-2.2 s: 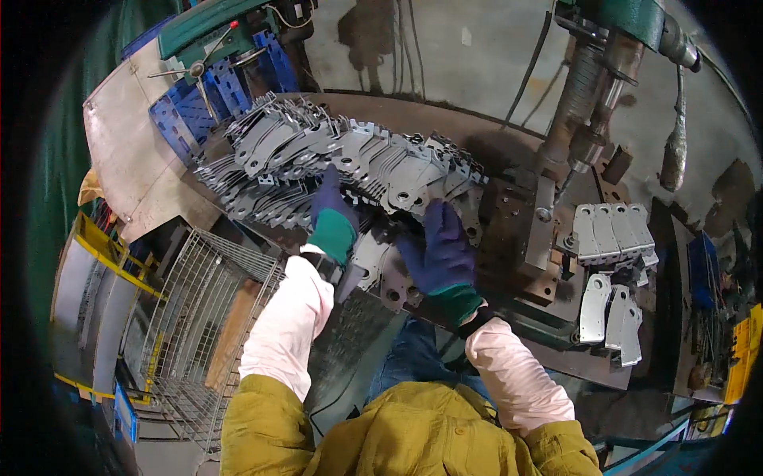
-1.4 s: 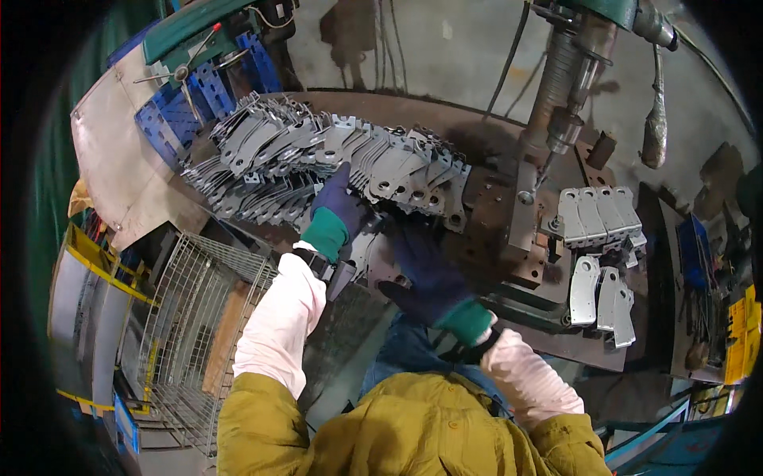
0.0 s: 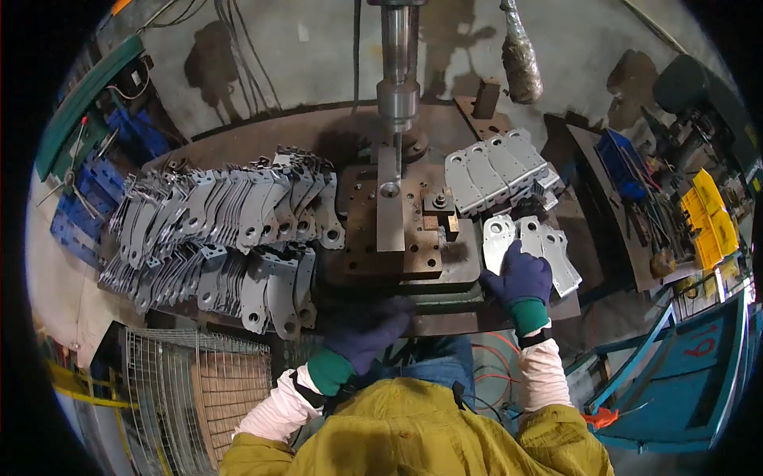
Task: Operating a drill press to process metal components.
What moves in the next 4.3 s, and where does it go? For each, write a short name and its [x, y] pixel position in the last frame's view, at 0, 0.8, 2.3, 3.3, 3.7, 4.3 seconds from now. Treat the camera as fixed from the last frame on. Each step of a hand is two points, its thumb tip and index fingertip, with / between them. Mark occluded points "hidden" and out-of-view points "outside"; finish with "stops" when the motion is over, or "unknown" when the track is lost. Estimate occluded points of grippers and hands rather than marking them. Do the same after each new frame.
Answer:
curved gray metal plate: [496, 245] [508, 249] [382, 227] [381, 228] [384, 235] [384, 224]
wrapped drill press feed lever: [517, 50] [517, 50] [515, 32] [515, 28] [516, 25] [514, 33]
left hand: [401, 321]/[407, 311] [462, 331]/[467, 306] [381, 245]/[383, 246] [383, 268]/[388, 242] [386, 264]/[387, 260] [383, 273]/[382, 247]
right hand: [486, 277]/[520, 248] [516, 265]/[520, 246] [485, 22]/[490, 31] [489, 9]/[499, 19] [489, 8]/[498, 19] [485, 18]/[493, 31]

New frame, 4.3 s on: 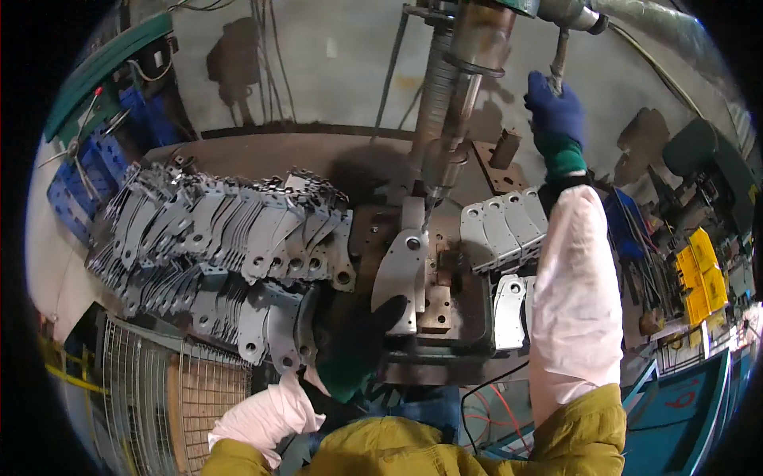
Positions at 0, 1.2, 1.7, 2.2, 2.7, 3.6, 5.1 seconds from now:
curved gray metal plate: [399, 278] [406, 252] [409, 255] [411, 258] [406, 258] [398, 238] [393, 234]
wrapped drill press feed lever: [554, 95] [558, 100] [555, 90] [558, 88] [553, 88] [568, 107] [555, 88]
left hand: [393, 329]/[393, 300] [391, 250]/[395, 246] [394, 257]/[387, 257] [380, 272]/[387, 258] [373, 266]/[379, 257] [375, 247]/[368, 244] [361, 261]/[377, 223]
right hand: [528, 75]/[531, 88] [534, 88]/[528, 98] [532, 71]/[537, 87] [534, 67]/[536, 81] [531, 65]/[532, 79] [539, 93]/[538, 115] [534, 66]/[536, 78]

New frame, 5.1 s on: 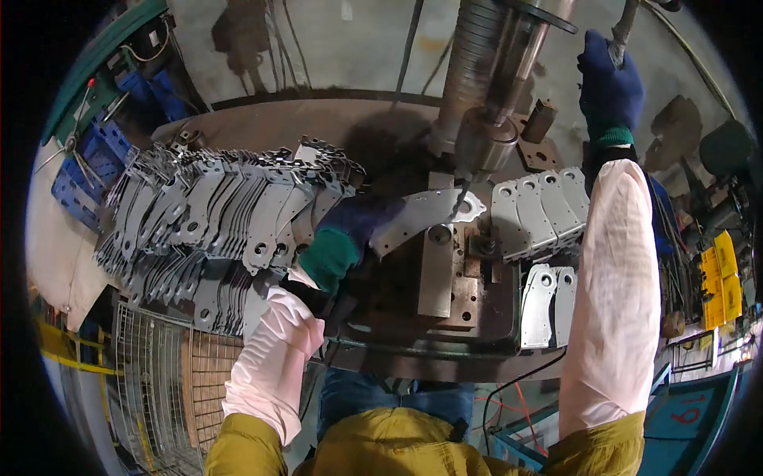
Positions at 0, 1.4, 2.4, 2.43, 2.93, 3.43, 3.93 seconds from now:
curved gray metal plate: [420, 214] [422, 211] [452, 311] [453, 307] [445, 280] [429, 238] [434, 229]
wrapped drill press feed lever: [615, 64] [614, 68] [647, 102] [647, 102] [647, 102] [647, 102] [623, 84]
left hand: [383, 243]/[402, 202] [394, 225]/[403, 201] [430, 299]/[453, 293] [431, 303]/[453, 296] [412, 316]/[431, 253] [396, 257]/[397, 214] [406, 254]/[405, 221]
right hand: [592, 35]/[591, 49] [591, 53]/[597, 53] [444, 353]/[462, 270] [445, 348]/[462, 267] [478, 309]/[485, 239] [625, 153]/[670, 116] [595, 61]/[588, 62]

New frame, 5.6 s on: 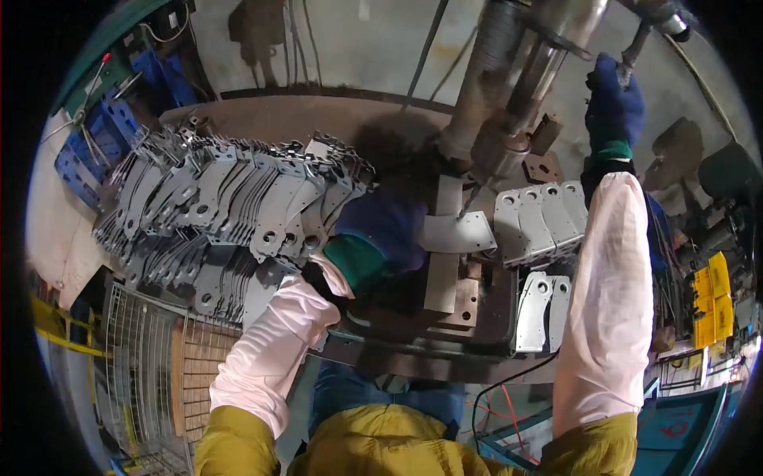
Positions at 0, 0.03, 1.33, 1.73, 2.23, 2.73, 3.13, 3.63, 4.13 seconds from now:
curved gray metal plate: [441, 234] [440, 234] [418, 229] [419, 234] [419, 236] [419, 236] [418, 232] [420, 206] [421, 204]
wrapped drill press feed lever: [621, 86] [620, 84] [621, 90] [621, 91] [623, 88] [623, 86] [618, 88] [629, 107] [623, 103]
left hand: [410, 252]/[410, 225] [411, 250]/[411, 224] [383, 241]/[390, 214] [386, 251]/[388, 223] [385, 247]/[388, 219] [386, 249]/[390, 219] [383, 251]/[392, 219] [388, 224]/[390, 197] [389, 217]/[395, 195]
right hand: [602, 58]/[603, 70] [602, 58]/[602, 70] [596, 63]/[599, 79] [599, 61]/[602, 77] [603, 57]/[601, 70] [601, 71]/[599, 58] [596, 61]/[603, 73] [600, 80]/[597, 110] [599, 74]/[600, 91]

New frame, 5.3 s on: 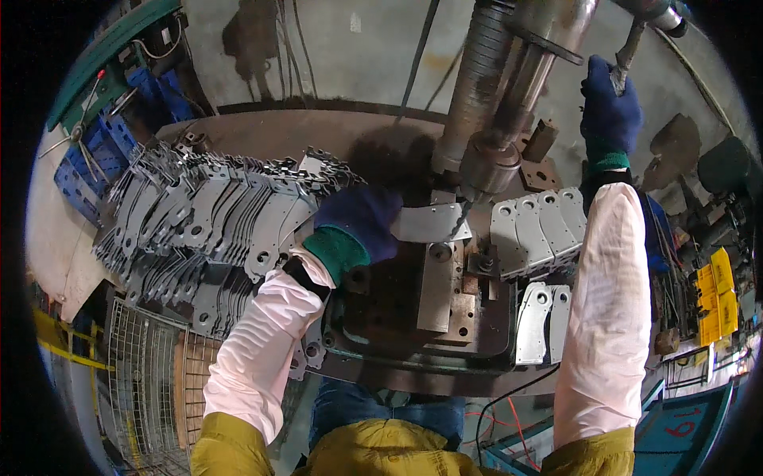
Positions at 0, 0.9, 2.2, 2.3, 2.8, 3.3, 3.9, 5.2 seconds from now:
curved gray metal plate: [415, 225] [418, 224] [407, 217] [408, 218] [407, 217] [410, 217] [407, 216] [272, 382]
wrapped drill press feed lever: [616, 93] [616, 95] [615, 95] [616, 95] [615, 93] [618, 91] [613, 89] [646, 131]
left hand: [382, 235]/[386, 215] [386, 238]/[389, 211] [374, 217]/[381, 202] [374, 220]/[382, 203] [377, 220]/[386, 199] [376, 218]/[384, 200] [372, 217]/[381, 198] [298, 411]/[303, 391]
right hand: [592, 60]/[595, 70] [581, 72]/[596, 73] [589, 69]/[596, 75] [590, 74]/[597, 70] [595, 80]/[598, 59] [592, 74]/[591, 61] [590, 57]/[596, 66] [621, 101]/[603, 115]

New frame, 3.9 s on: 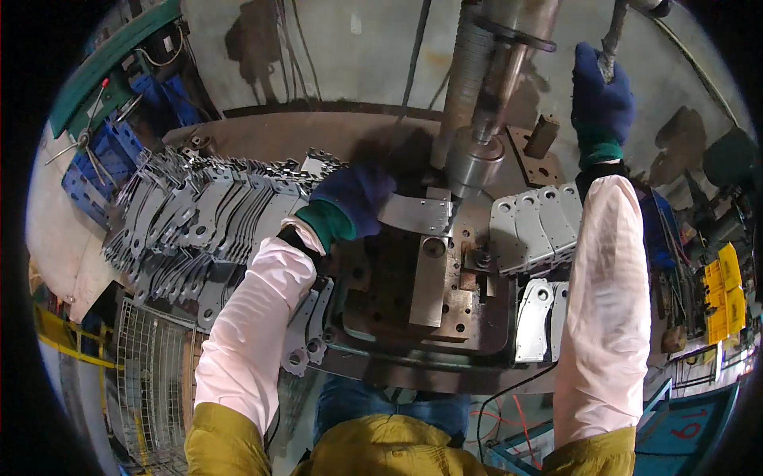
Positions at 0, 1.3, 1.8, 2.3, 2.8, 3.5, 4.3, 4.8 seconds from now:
curved gray metal plate: [404, 213] [266, 379] [255, 363] [287, 355] [302, 346] stops
curved gray metal plate: [532, 320] [532, 320] [532, 320] [532, 320] [532, 320] [533, 317] [568, 322] [396, 311]
wrapped drill press feed lever: [606, 79] [637, 118] [635, 117] [638, 120] [638, 134] stops
left hand: [372, 215]/[380, 196] [299, 405]/[303, 385] [293, 388]/[299, 361] [296, 368]/[303, 355] [324, 375]/[320, 358] [366, 401]/[381, 394] [423, 427]/[444, 409] [413, 398]/[427, 365]
right hand: [582, 48]/[590, 58] [612, 90]/[597, 106] [611, 89]/[600, 114] [618, 112]/[601, 100] [613, 197]/[603, 173] [521, 358]/[533, 325] [570, 360]/[591, 321] [422, 406]/[459, 340]

